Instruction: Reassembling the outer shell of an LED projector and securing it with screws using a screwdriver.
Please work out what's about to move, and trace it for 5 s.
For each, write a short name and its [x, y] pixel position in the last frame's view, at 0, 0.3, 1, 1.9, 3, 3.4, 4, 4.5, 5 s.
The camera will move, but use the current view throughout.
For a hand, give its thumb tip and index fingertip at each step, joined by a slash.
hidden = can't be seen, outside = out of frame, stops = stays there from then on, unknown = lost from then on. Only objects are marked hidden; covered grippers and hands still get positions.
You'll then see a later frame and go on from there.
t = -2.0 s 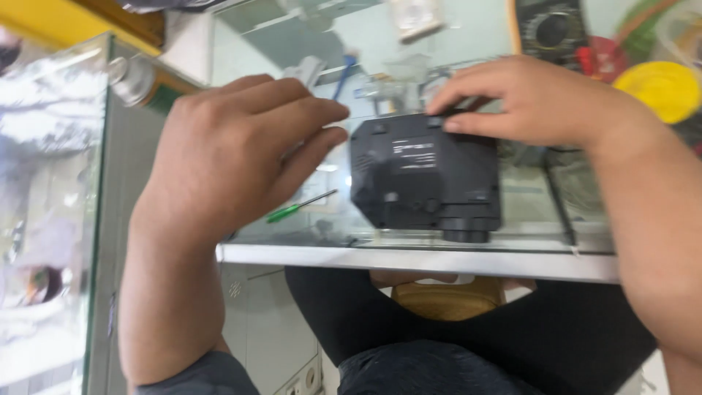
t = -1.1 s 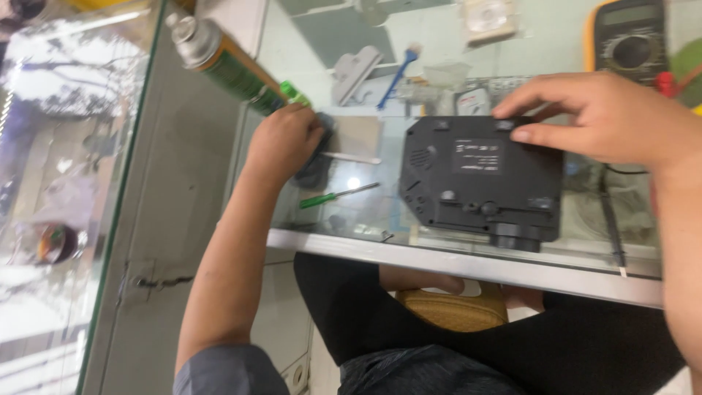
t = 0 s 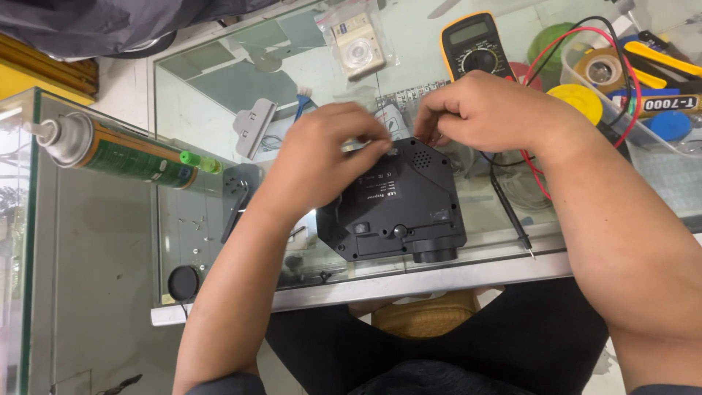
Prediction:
left hand: [385, 143]/[388, 143] [407, 136]/[410, 143] [405, 127]/[402, 138] [172, 253]/[177, 247] [221, 185]/[224, 190] [330, 256]/[331, 251] [330, 247]/[329, 235] [325, 241]/[329, 238] [321, 241]/[327, 242]
right hand: [453, 122]/[425, 144] [446, 127]/[425, 145] [445, 129]/[426, 147] [411, 169]/[383, 150] [401, 178]/[376, 159] stops

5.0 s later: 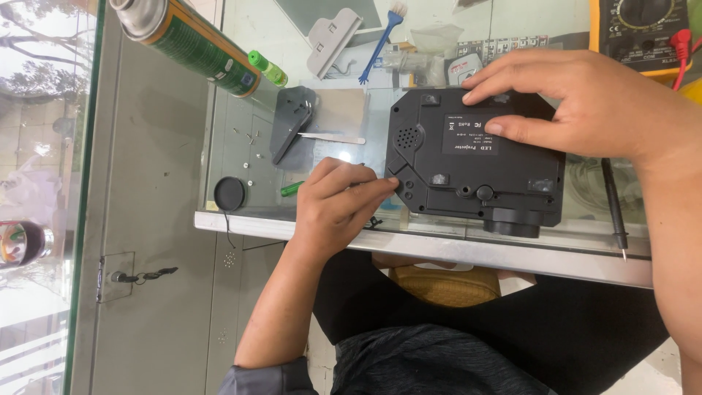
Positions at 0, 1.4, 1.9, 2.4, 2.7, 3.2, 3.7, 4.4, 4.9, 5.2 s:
left hand: [383, 181]/[393, 183] [294, 112]/[309, 106] [317, 133]/[321, 134] [391, 178]/[404, 187] [378, 180]/[405, 184] [393, 184]/[405, 182] [271, 126]/[279, 113] [290, 110]/[290, 111] [401, 202]/[406, 198] [400, 198]/[408, 193]

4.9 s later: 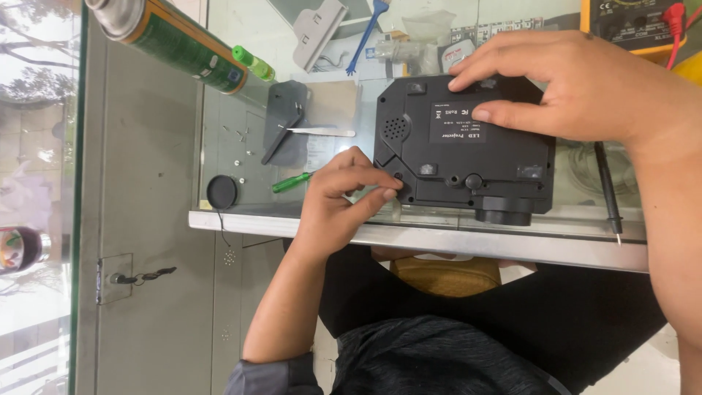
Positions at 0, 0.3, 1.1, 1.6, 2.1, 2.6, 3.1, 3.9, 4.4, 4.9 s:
green-handled screwdriver: [301, 179] [301, 179] [301, 179] [303, 177] [306, 183] [293, 247] [312, 214] hidden hidden [335, 115]
left hand: [393, 190]/[397, 186] [392, 186]/[399, 181] [374, 197]/[399, 186] [279, 186]/[285, 173] [287, 185]/[285, 176] [245, 219]/[246, 212] [324, 155]/[310, 122] [347, 183]/[365, 173] [326, 189]/[358, 184] [356, 167]/[362, 162]
right hand: [483, 114]/[455, 90] [485, 113]/[457, 88] [479, 113]/[452, 88] [483, 114]/[453, 96] [480, 110]/[450, 90] [477, 107]/[449, 87] [402, 153]/[369, 126] [397, 162]/[369, 146] [405, 167]/[388, 152] [400, 167]/[372, 149]

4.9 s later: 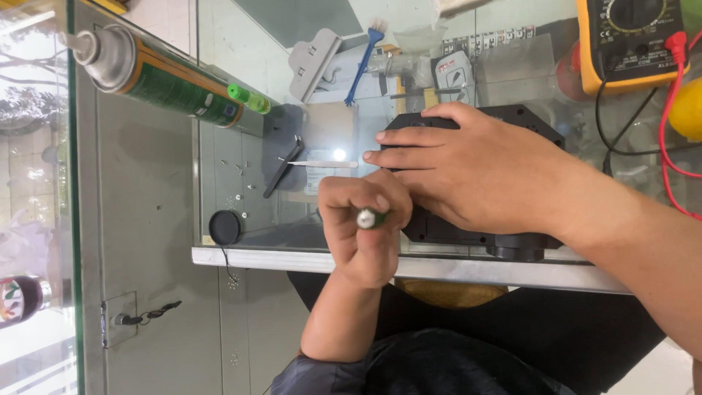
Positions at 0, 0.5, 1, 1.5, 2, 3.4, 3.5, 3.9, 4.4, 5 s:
green-handled screwdriver: [371, 218] [380, 219] [386, 220] [391, 220] hidden [370, 214] [379, 212] [372, 225] [355, 224] [386, 237]
left hand: [374, 221]/[377, 208] [361, 224]/[367, 219] [401, 213]/[330, 246] [312, 252]/[323, 259] [310, 245]/[332, 269] [349, 222]/[352, 206] [360, 215]/[372, 203] [354, 213]/[370, 196] [366, 235]/[358, 207] [372, 242]/[381, 220]
right hand: [410, 199]/[380, 180] [412, 195]/[385, 185] [411, 197]/[377, 178] [408, 195]/[379, 180] [408, 192]/[379, 179] [402, 190]/[371, 164] [395, 191]/[382, 142] [445, 217]/[429, 179] [436, 231]/[418, 192] [439, 230]/[421, 191]

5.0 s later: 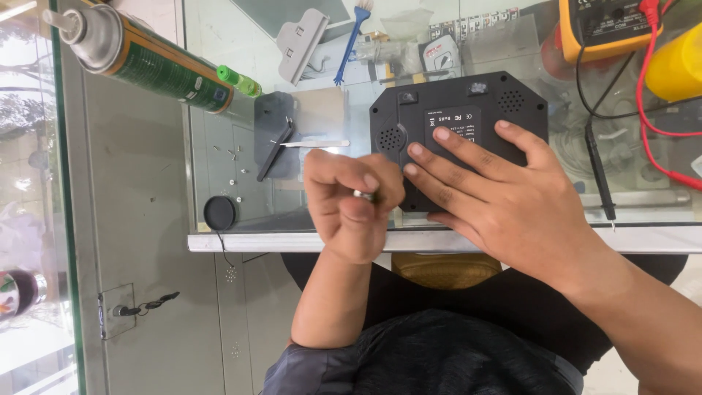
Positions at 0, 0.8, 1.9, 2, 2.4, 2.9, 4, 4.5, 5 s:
green-handled screwdriver: [369, 195] [357, 184] [391, 198] [386, 198] [386, 195] hidden hidden [363, 179] [367, 156]
left hand: [356, 204]/[366, 187] [364, 191]/[387, 187] [335, 184]/[327, 212] [354, 187]/[321, 207] [374, 194]/[315, 217] [414, 201]/[371, 185] [487, 238]/[489, 49] [362, 195]/[335, 191] [343, 169]/[353, 161]
right hand: [426, 205]/[406, 166] [428, 203]/[406, 162] [400, 125]/[458, 128] [396, 117]/[450, 134] [427, 121]/[431, 146] [393, 130]/[429, 139] [402, 175]/[425, 183] [357, 208]/[390, 186] [375, 201]/[360, 185]

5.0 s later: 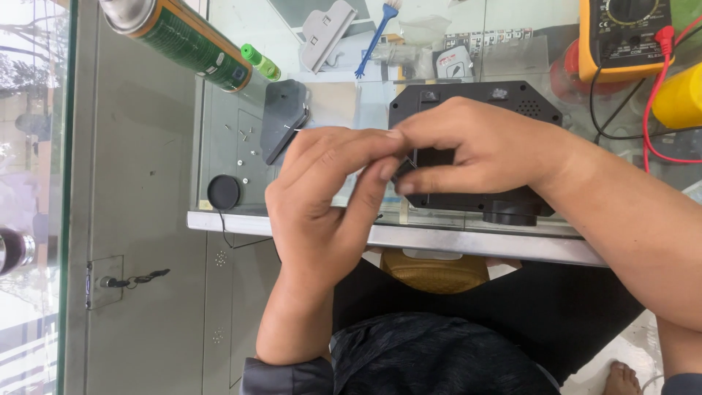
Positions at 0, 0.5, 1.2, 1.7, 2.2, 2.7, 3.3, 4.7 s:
green-handled screwdriver: [402, 147] [406, 129] [407, 134] [401, 165] [409, 172] [418, 180] [418, 173] [422, 169]
left hand: [385, 155]/[396, 148] [364, 188]/[386, 138] [406, 197]/[404, 174] [428, 188]/[394, 130] [403, 172]/[424, 162] [448, 185]/[414, 174] [449, 184]/[411, 164] [431, 186]/[447, 138]
right hand: [403, 191]/[387, 175] [404, 155]/[392, 140] [401, 158]/[404, 150] [409, 180]/[376, 164] [417, 189]/[398, 187] [414, 188]/[444, 169] [412, 184]/[440, 179] [414, 192]/[397, 185]

